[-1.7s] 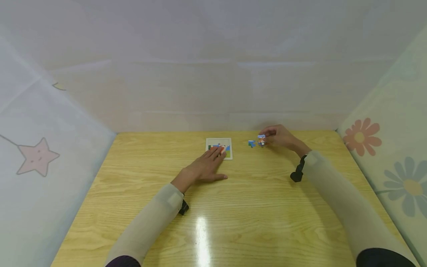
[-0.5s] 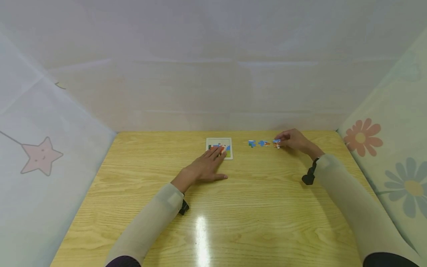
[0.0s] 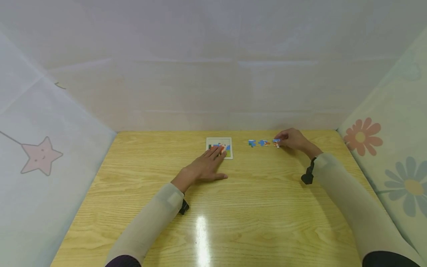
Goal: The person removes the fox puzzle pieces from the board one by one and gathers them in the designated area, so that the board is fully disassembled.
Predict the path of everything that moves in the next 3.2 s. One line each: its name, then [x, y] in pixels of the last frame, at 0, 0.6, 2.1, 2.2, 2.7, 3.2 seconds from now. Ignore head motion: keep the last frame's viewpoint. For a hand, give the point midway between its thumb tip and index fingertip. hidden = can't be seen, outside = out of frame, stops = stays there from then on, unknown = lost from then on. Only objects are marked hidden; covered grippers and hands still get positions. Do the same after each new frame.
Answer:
right hand: [270, 141] [271, 142] [255, 136] [251, 136] [229, 138] [214, 141]

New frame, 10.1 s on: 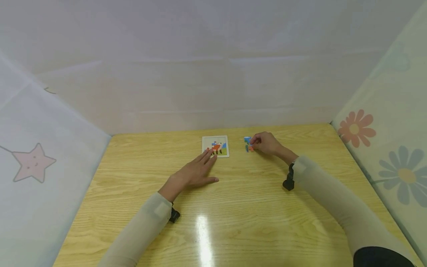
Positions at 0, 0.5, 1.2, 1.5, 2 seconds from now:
right hand: [246, 146] [246, 147] [243, 145] [235, 143] [223, 141]

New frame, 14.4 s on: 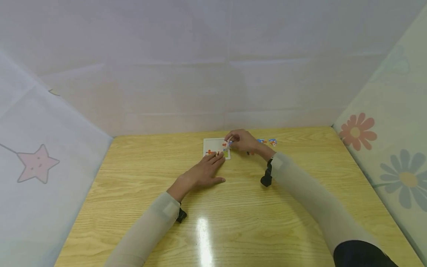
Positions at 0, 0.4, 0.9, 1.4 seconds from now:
white, orange and blue puzzle piece: [227, 145] [231, 145] [238, 147] [246, 149]
right hand: [222, 143] [226, 143] [233, 145] [240, 147]

